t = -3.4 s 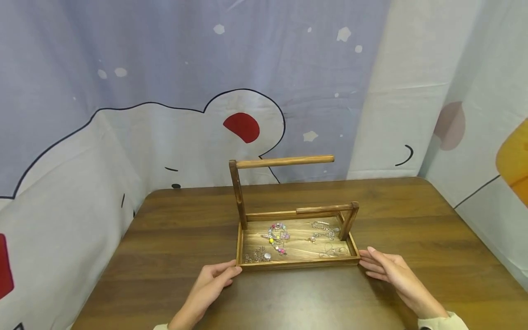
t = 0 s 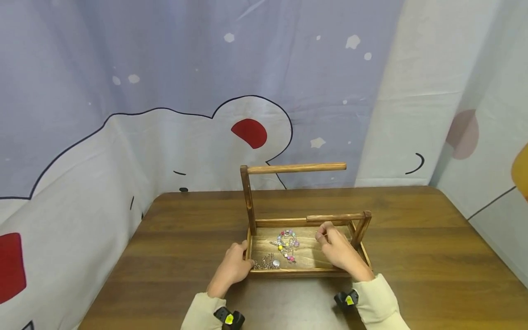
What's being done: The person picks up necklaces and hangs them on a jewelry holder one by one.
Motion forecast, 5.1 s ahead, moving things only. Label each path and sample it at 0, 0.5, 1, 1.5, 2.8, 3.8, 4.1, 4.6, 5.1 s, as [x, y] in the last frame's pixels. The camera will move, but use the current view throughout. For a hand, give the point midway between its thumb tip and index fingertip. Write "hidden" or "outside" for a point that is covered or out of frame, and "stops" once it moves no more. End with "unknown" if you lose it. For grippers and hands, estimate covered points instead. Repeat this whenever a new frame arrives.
silver chain necklace: [323, 238] [316, 241] [314, 246] [309, 248] [304, 241] [302, 221] [298, 217] [312, 207] [333, 204]
right hand: [315, 233] [313, 235] [310, 238] [308, 233] [302, 218] [300, 194] [302, 189] [315, 183] [335, 177]

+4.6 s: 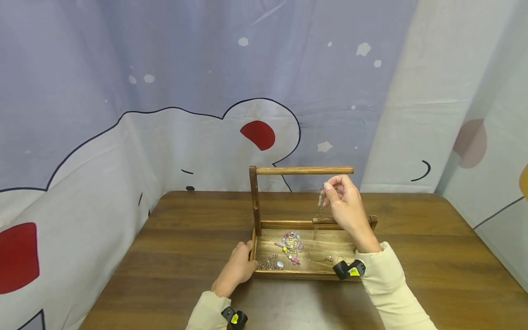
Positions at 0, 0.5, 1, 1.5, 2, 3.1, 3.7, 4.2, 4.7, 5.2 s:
silver chain necklace: [318, 209] [339, 207] [351, 199] [353, 189] [351, 186] [338, 190] [310, 193] [300, 198] [289, 198] [276, 192]
right hand: [322, 185] [342, 180] [357, 170] [355, 163] [350, 160] [333, 166] [312, 171] [296, 174] [286, 174] [276, 167]

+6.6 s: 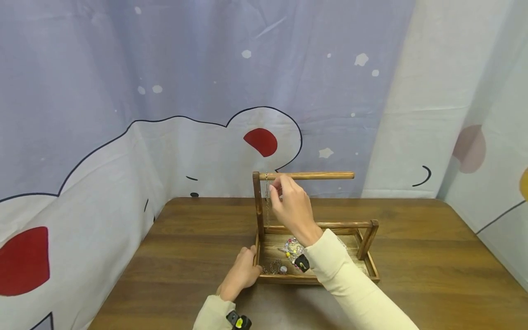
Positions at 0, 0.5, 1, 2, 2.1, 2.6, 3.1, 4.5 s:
thin gold necklace with round pendant: [321, 259] [321, 259] [321, 259] [310, 253] [310, 253] [311, 249] [312, 249] [315, 245]
right hand: [269, 189] [278, 240] [304, 253] [309, 252] [309, 248] [310, 246] [311, 245] [314, 236]

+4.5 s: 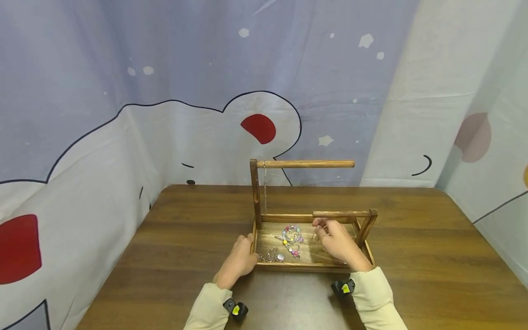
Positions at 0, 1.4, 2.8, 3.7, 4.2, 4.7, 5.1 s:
thin gold necklace with round pendant: [314, 240] [310, 227] [355, 194] [351, 182] [341, 185] [322, 183] [304, 183]
right hand: [311, 226] [299, 203] [345, 165] [350, 150] [333, 152] [314, 153] [300, 156]

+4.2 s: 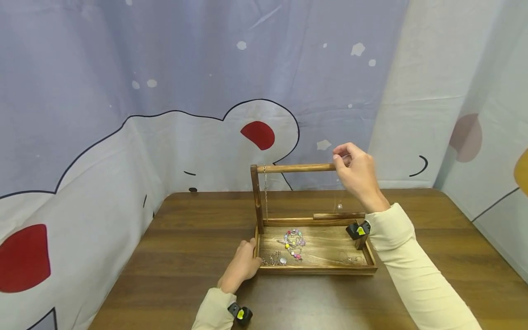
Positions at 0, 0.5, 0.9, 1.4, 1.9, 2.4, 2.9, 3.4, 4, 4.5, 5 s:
thin gold necklace with round pendant: [339, 186] [321, 185] [303, 186] [292, 191] [284, 195] [277, 199] stops
right hand: [330, 155] [312, 157] [299, 160] [284, 164] [275, 170] [273, 181] [277, 196] [283, 222] [304, 242] [333, 239] [341, 249]

